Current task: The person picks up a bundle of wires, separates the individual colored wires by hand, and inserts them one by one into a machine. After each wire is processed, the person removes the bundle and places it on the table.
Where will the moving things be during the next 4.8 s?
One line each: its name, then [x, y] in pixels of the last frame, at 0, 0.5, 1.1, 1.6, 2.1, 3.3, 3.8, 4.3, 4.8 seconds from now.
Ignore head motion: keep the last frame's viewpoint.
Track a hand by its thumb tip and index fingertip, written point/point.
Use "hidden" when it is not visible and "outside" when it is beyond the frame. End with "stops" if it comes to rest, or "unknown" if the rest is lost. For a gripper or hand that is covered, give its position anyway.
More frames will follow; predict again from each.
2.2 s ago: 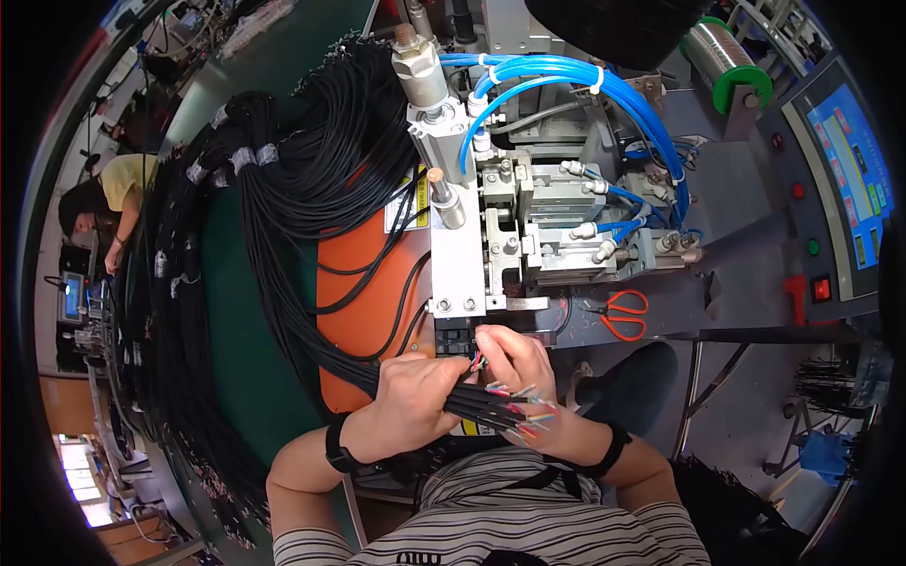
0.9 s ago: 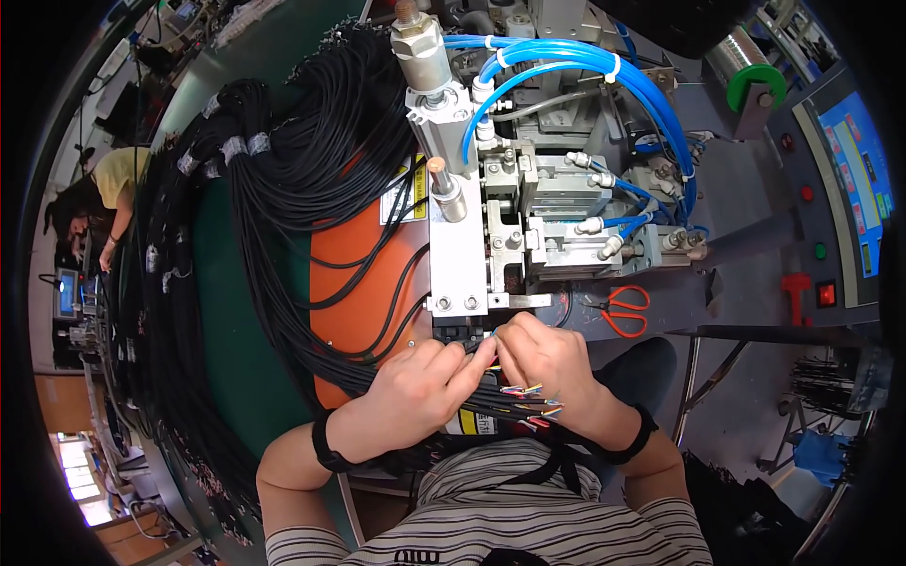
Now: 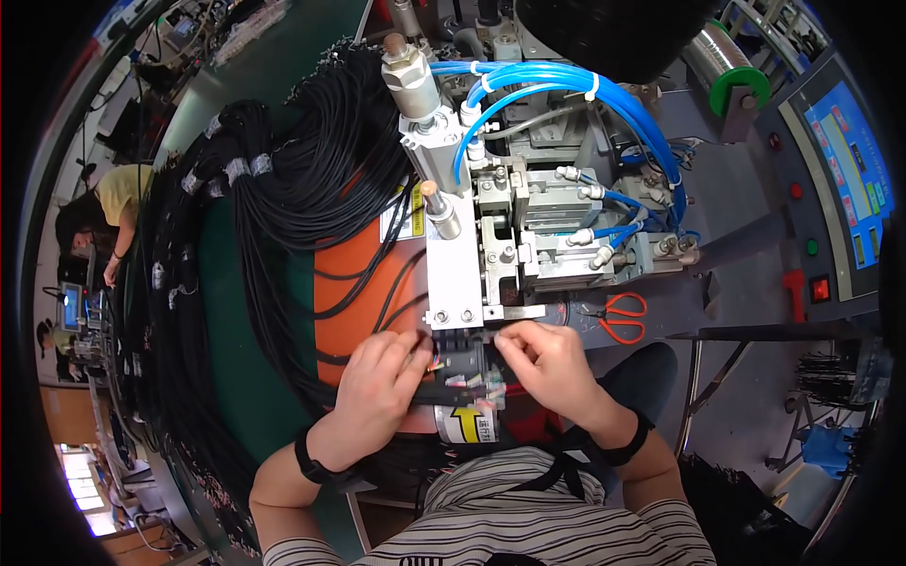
bundle of black cables with colored wire ends: [326, 395] [345, 395] [351, 386] [360, 382] [363, 385] [359, 390] [361, 393] [361, 389] [331, 387]
left hand: [418, 372]/[426, 338] [442, 412]/[457, 369] [453, 400]/[473, 365] [462, 387]/[473, 366] [474, 384]/[473, 373] [452, 389]/[472, 352] [455, 395]/[484, 354] [461, 388]/[487, 349] [418, 383]/[438, 349]
right hand: [501, 343]/[505, 338] [483, 377]/[479, 352] [498, 359]/[486, 362] [486, 369]/[474, 345] [503, 370]/[488, 345] [502, 363]/[509, 361] [499, 360]/[503, 355] [496, 350]/[498, 343] [497, 347]/[501, 343]

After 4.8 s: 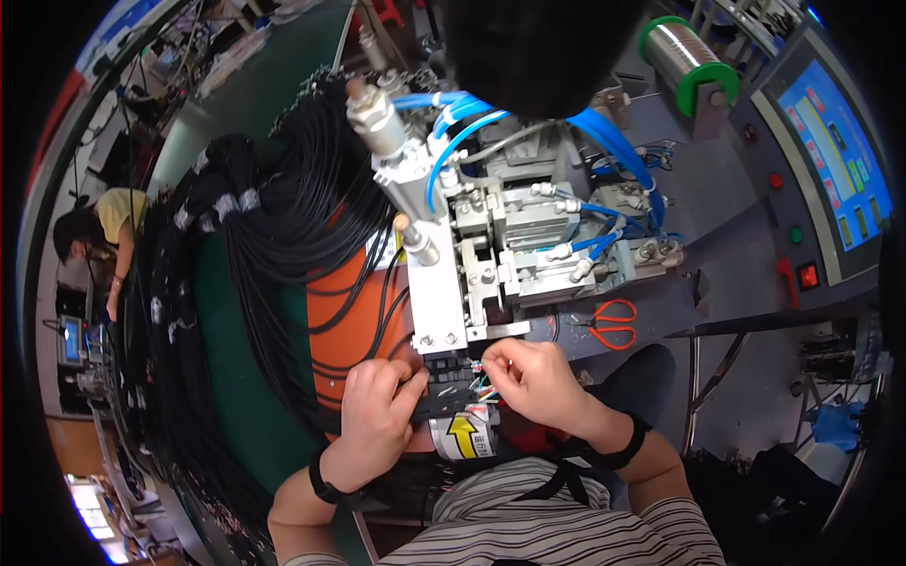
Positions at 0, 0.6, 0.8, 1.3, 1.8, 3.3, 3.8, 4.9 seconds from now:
bundle of black cables with colored wire ends: [330, 413] [343, 412] [352, 409] [353, 414] [353, 415] [361, 415] stops
left hand: [413, 404]/[430, 370] [438, 414]/[442, 390] [447, 408]/[458, 377] [456, 415]/[450, 394] [461, 425]/[466, 396] [463, 417]/[460, 395] [465, 406]/[459, 394] [458, 405]/[475, 366]
right hand: [487, 363]/[492, 359] [473, 405]/[453, 375] [479, 386]/[467, 367] [482, 388]/[464, 379] [470, 397]/[464, 388] [475, 391]/[474, 382] [480, 387]/[480, 378] [491, 366]/[491, 362]

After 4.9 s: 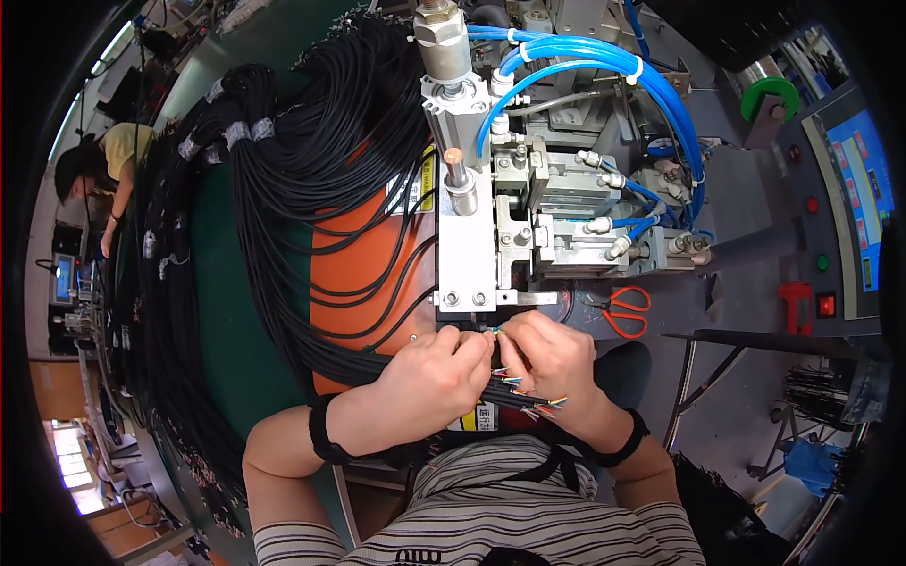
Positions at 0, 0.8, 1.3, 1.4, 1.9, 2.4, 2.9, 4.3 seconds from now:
bundle of black cables with colored wire ends: [364, 368] [327, 361] [348, 363] [350, 365] stops
left hand: [464, 373]/[489, 332] [417, 347]/[430, 310] [458, 388]/[471, 355] [463, 383]/[472, 349] [470, 383]/[484, 354] [473, 378]/[474, 354] [476, 374]/[477, 354] [448, 379]/[481, 333]
right hand: [505, 335]/[506, 331] [515, 340]/[507, 323] [492, 358]/[484, 336] [506, 349]/[490, 341] [502, 352]/[491, 343] [502, 365]/[492, 336] [505, 347]/[487, 345] [501, 341]/[506, 335]

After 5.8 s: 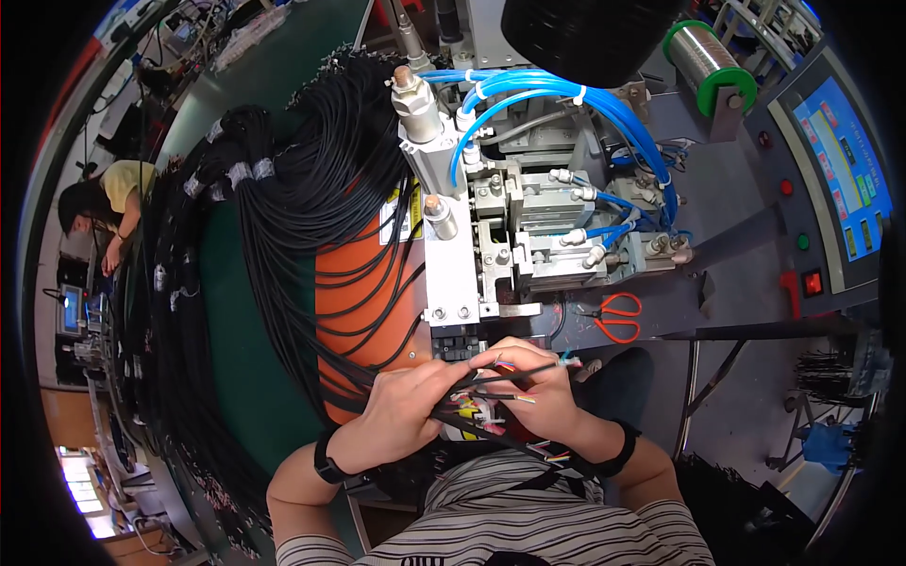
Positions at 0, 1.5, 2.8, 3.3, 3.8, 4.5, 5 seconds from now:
left hand: [460, 408]/[472, 362] [472, 390]/[471, 367] [457, 391]/[478, 352] [459, 384]/[476, 349] [424, 389]/[437, 355] [463, 404]/[470, 368] [472, 392]/[471, 372]
right hand: [485, 367]/[474, 350] [496, 373]/[479, 360] [494, 356]/[501, 351] [497, 346]/[499, 339] [484, 365]/[480, 350] [468, 383]/[470, 357] [496, 366]/[480, 354]

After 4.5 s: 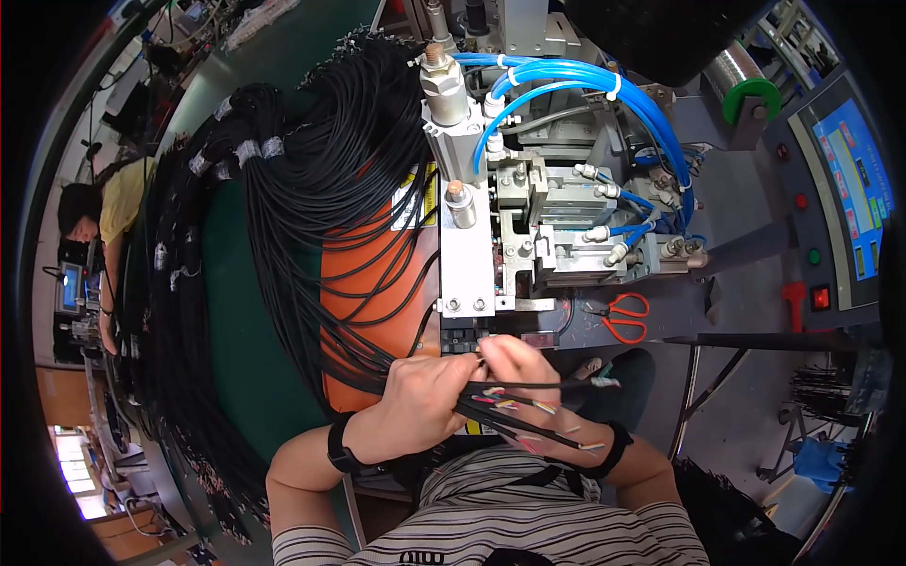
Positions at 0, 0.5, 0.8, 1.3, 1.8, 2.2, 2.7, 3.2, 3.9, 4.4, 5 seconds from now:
bundle of black cables with colored wire ends: [368, 368] [368, 367] [365, 366] [365, 373] [365, 372] [369, 366] [337, 366] [350, 372] [362, 372] stops
left hand: [468, 397]/[478, 360] [478, 385]/[479, 364] [471, 401]/[476, 377] [460, 384]/[479, 352] [457, 384]/[483, 341] [468, 378]/[493, 343] [419, 368]/[438, 330] [456, 395]/[464, 364] [476, 374]/[476, 357] [475, 382]/[482, 362] [474, 383]/[480, 364]
right hand: [475, 376]/[480, 348] [505, 359]/[488, 345] [506, 367]/[490, 360] [501, 352]/[513, 351] [502, 350]/[511, 348] [503, 345]/[505, 339] [515, 359]/[510, 350] [504, 365]/[491, 342] [527, 336]/[497, 340] [510, 361]/[499, 345] [509, 365]/[497, 359]

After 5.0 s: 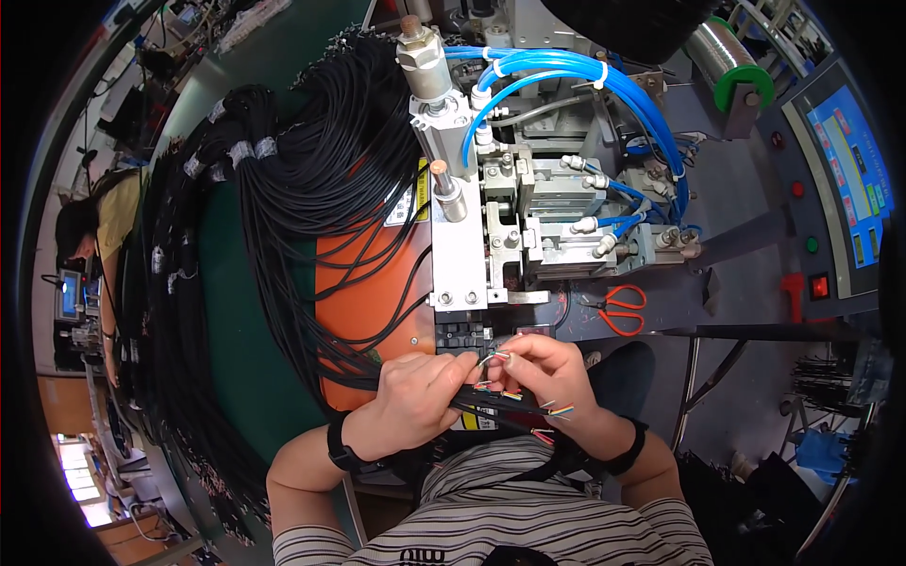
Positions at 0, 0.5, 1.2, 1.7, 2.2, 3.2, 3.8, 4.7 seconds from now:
bundle of black cables with colored wire ends: [361, 371] [363, 370] [357, 370] [359, 367] [362, 370] [340, 351] [351, 373] [362, 370]
left hand: [471, 378]/[476, 359] [476, 380]/[480, 362] [444, 386]/[471, 336] [455, 380]/[486, 337] [457, 378]/[484, 336] [430, 366]/[430, 341] [458, 389]/[460, 366] [470, 392]/[482, 372]
right hand: [506, 360]/[493, 354] [503, 357]/[493, 355] [501, 340]/[504, 337] [500, 339]/[503, 335] [499, 339]/[498, 330] outside [540, 348]/[522, 337] [488, 378]/[479, 365]

